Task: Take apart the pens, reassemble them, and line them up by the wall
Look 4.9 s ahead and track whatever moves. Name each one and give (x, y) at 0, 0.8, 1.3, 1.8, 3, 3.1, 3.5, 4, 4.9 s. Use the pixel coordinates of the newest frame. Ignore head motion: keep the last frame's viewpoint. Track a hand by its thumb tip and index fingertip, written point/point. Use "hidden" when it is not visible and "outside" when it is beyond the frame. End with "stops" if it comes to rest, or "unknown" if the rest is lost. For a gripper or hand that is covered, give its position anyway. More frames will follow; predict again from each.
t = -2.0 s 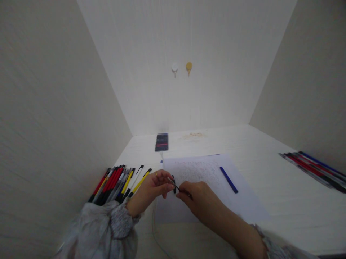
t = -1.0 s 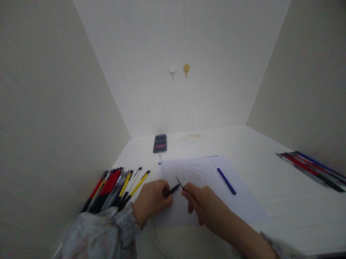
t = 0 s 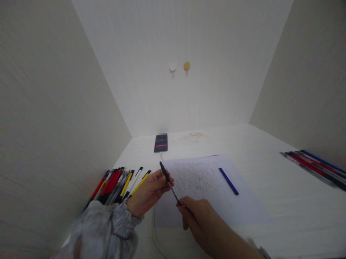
blue pen (barrel): (229, 181) (229, 181) (229, 181) (229, 181) (229, 181) (226, 179) (217, 172) (188, 187) (187, 185)
black grip tip of blue pen: (164, 172) (171, 185) (161, 178) (159, 177) (158, 179) stops
thin ink refill: (175, 196) (182, 199) (177, 190) (176, 184) (177, 185) (176, 183) (176, 183) (175, 182) (174, 180)
left hand: (167, 177)/(169, 174) (178, 197)/(179, 191) (175, 186)/(170, 182) (172, 181)/(169, 178) (173, 182)/(173, 179) (173, 181)/(171, 179) (172, 180)/(171, 178) stops
right hand: (183, 208)/(179, 218) (182, 202)/(180, 205) (202, 183)/(203, 185) (210, 185)/(205, 190) (185, 180)/(185, 182) (200, 171)/(203, 173) (220, 175)/(221, 177) (189, 189)/(188, 192) (187, 187)/(185, 186)

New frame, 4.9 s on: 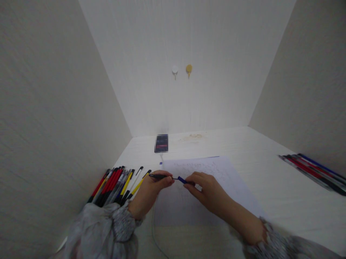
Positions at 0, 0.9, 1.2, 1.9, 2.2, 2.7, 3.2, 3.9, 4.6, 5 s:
blue pen (barrel): (188, 183) (189, 184) (184, 186) (180, 183) (181, 185) (183, 179) stops
black grip tip of blue pen: (157, 176) (158, 176) (161, 180) (165, 176) (166, 178) (161, 172) (161, 172) (161, 174) (163, 176) (164, 178)
left hand: (171, 179)/(170, 175) (170, 177)/(169, 175) (175, 185)/(175, 182) (172, 178)/(171, 177) (174, 181)/(172, 179) (168, 174)/(166, 172) (167, 174)/(167, 171) (169, 176)/(168, 171) (171, 179)/(170, 174) (172, 181)/(171, 176)
right hand: (187, 186)/(185, 186) (187, 185)/(185, 185) (183, 187)/(181, 188) (185, 185)/(182, 187) (187, 183)/(179, 187) (191, 182)/(189, 178) (191, 183)/(192, 179) (195, 174)/(194, 175) (196, 175)/(196, 181) (196, 177)/(196, 178)

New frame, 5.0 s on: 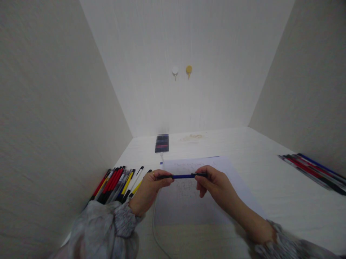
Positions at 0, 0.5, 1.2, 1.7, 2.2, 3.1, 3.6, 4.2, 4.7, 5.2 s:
blue pen (barrel): (185, 176) (185, 177) (187, 176) (209, 166) (248, 170) (261, 167) (265, 167) (260, 166) (243, 164) (241, 168)
black grip tip of blue pen: (165, 177) (165, 178) (166, 182) (191, 177) (233, 182) (242, 179) (242, 178) (238, 173) (225, 167) (224, 172)
left hand: (172, 180)/(171, 175) (173, 181)/(172, 176) (174, 185)/(172, 179) (174, 183)/(174, 169) (171, 178)/(173, 176) (172, 178)/(174, 176) (172, 178)/(173, 176) (176, 190)/(179, 184) (176, 195)/(179, 185) (177, 197)/(180, 187)
right hand: (196, 176)/(196, 177) (195, 176)/(195, 177) (198, 170)/(197, 175) (220, 155)/(217, 156) (270, 148)/(258, 152) (286, 147)/(274, 156) (294, 149)/(273, 158) (265, 149)/(260, 158) (229, 160)/(231, 162) (224, 166)/(228, 173)

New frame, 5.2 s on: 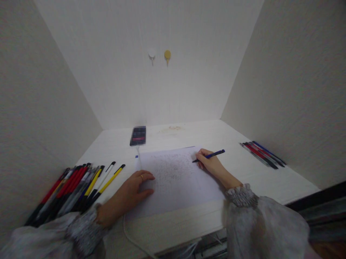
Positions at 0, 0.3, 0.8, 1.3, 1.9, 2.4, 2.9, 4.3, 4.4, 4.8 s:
blue pen (barrel): (211, 155) (211, 155) (223, 150) (225, 147) (222, 147) (244, 150) (246, 149) (252, 153) stops
black grip tip of blue pen: (197, 160) (197, 161) (205, 154) (209, 154) (218, 160) hidden hidden (265, 163) stops
yellow pen (barrel): (111, 180) (111, 180) (111, 180) (111, 180) (111, 180) (111, 180) (111, 180) (129, 165) (132, 165) (142, 174)
black grip tip of yellow pen: (94, 199) (94, 199) (94, 199) (94, 199) (94, 199) (94, 199) (94, 199) (98, 186) (98, 185) (116, 173)
left hand: (151, 189)/(155, 179) (152, 189)/(155, 180) (151, 189)/(155, 179) (151, 189)/(155, 179) (151, 190)/(155, 180) (152, 189)/(155, 180) (152, 190)/(155, 180) (127, 169)/(136, 158) (133, 167)/(138, 160) (141, 179)/(147, 178)
right hand: (197, 154)/(200, 161) (198, 156)/(201, 161) (208, 144)/(206, 152) (244, 141)/(222, 152) (219, 142)/(213, 146) (251, 154)/(247, 155) (253, 154)/(252, 155) (204, 151)/(203, 153) (193, 153)/(193, 155) (150, 174)/(148, 171)

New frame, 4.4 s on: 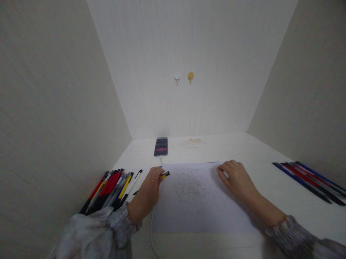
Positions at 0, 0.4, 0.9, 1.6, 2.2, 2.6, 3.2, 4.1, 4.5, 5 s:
yellow pen (barrel): (161, 177) (171, 188) (191, 180) (190, 184) (188, 183) (187, 185) (189, 185) (189, 182) (189, 185) (192, 187)
black grip tip of yellow pen: (136, 192) (150, 183) (172, 177) (173, 184) (172, 182) (170, 184) (173, 184) (172, 182) (173, 184) (174, 184)
left hand: (160, 178)/(165, 172) (167, 191)/(173, 191) (167, 180)/(169, 173) (170, 185)/(169, 185) (167, 181)/(166, 185) (168, 182)/(165, 186) (170, 184)/(165, 186) (169, 180)/(166, 184) (170, 182)/(166, 184) (171, 183)/(166, 184)
right hand: (219, 171)/(218, 172) (177, 188)/(174, 184) (204, 176)/(204, 185) (203, 180)/(205, 188) (202, 181)/(198, 185) (203, 188)/(196, 188) (197, 182)/(198, 192) (200, 175)/(196, 183) (199, 177)/(197, 184) (197, 182)/(200, 187)

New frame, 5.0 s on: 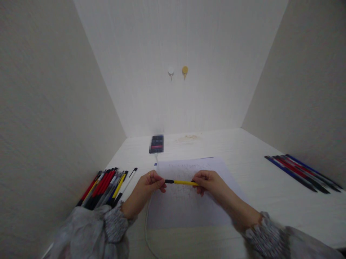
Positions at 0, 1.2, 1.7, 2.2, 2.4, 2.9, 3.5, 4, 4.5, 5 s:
yellow pen (barrel): (185, 183) (206, 177) (224, 166) (219, 170) (218, 175) stops
black grip tip of yellow pen: (169, 181) (166, 178) (169, 184) (165, 193) (163, 194) (170, 191) stops
thin ink refill: hidden (186, 178) (188, 179) (188, 179) (188, 179) (187, 180) (191, 184) (188, 192) (192, 196) (177, 230)
left hand: (165, 180)/(161, 182) (162, 176)/(159, 179) (166, 182)/(164, 182) (165, 185)/(163, 184) (165, 183)/(163, 180) (171, 198)/(172, 188) stops
right hand: (192, 178)/(195, 183) (212, 170)/(215, 175) (228, 161)/(230, 165) (224, 167)/(227, 170) (221, 176)/(223, 178) (195, 180)/(193, 182) (205, 185)/(203, 190) (202, 202)/(194, 201) (196, 200)/(190, 194) (182, 206)/(180, 198)

